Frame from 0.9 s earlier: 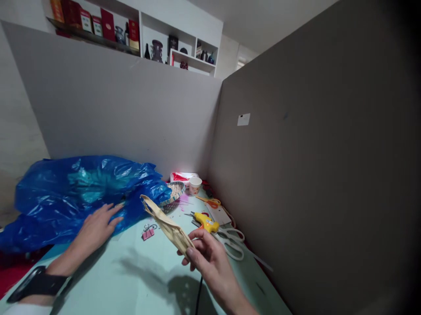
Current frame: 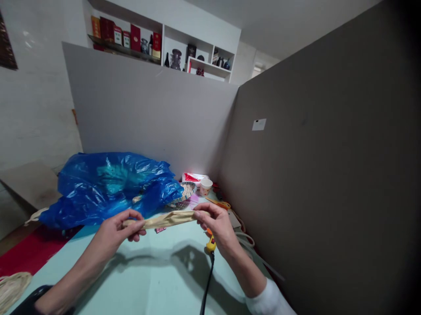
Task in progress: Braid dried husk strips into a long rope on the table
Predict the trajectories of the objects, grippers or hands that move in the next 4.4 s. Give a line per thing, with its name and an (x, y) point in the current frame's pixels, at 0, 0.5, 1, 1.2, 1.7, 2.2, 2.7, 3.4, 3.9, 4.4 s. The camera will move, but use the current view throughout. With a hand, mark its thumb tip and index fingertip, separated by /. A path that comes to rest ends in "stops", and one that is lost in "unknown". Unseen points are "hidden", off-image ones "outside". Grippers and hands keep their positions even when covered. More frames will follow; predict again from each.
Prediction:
split dried corn husk: (166, 220) (164, 253) (169, 256) (169, 253) (169, 251) (170, 251) (164, 248) (182, 241) (175, 180) (138, 201)
left hand: (147, 221)/(141, 224) (171, 247)/(166, 261) (171, 254)/(169, 251) (172, 256)/(168, 257) (167, 252)/(160, 260) (169, 260)/(167, 249) (161, 248)/(157, 251) unknown
right hand: (193, 212)/(194, 212) (175, 238)/(179, 223) (175, 242)/(173, 242) (174, 240)/(174, 244) (174, 241)/(176, 241) (177, 238)/(179, 238) (168, 248)/(162, 246) (183, 226)/(180, 226) (159, 173)/(168, 180) (150, 201)/(147, 202)

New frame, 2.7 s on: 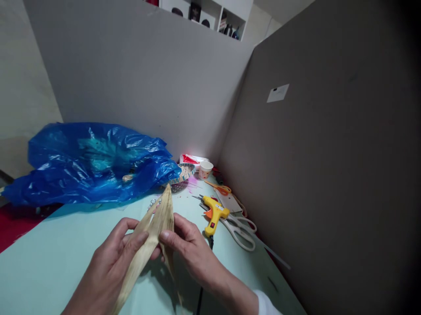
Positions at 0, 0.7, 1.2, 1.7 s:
split dried corn husk: (155, 232) (177, 225) (170, 154) (127, 180)
right hand: (159, 233)/(153, 231) (178, 208)/(176, 208) (150, 143)/(162, 155) (142, 181)/(138, 181)

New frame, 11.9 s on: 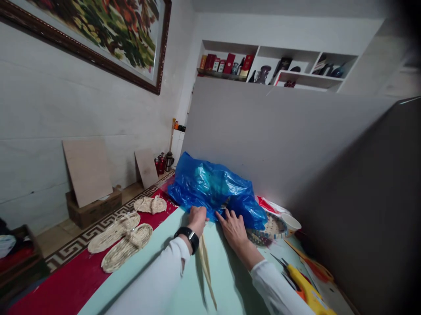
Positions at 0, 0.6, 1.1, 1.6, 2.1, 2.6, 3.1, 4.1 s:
long pale corn husk: (205, 258) (201, 252) (265, 228) (265, 287) (290, 293) outside outside outside
left hand: (206, 204)/(203, 205) (205, 199)/(202, 199) (267, 227)/(270, 223) (287, 245)/(282, 233) (298, 249)/(283, 237) unknown
right hand: (226, 222)/(216, 213) (227, 220)/(218, 207) (278, 286)/(263, 262) unknown

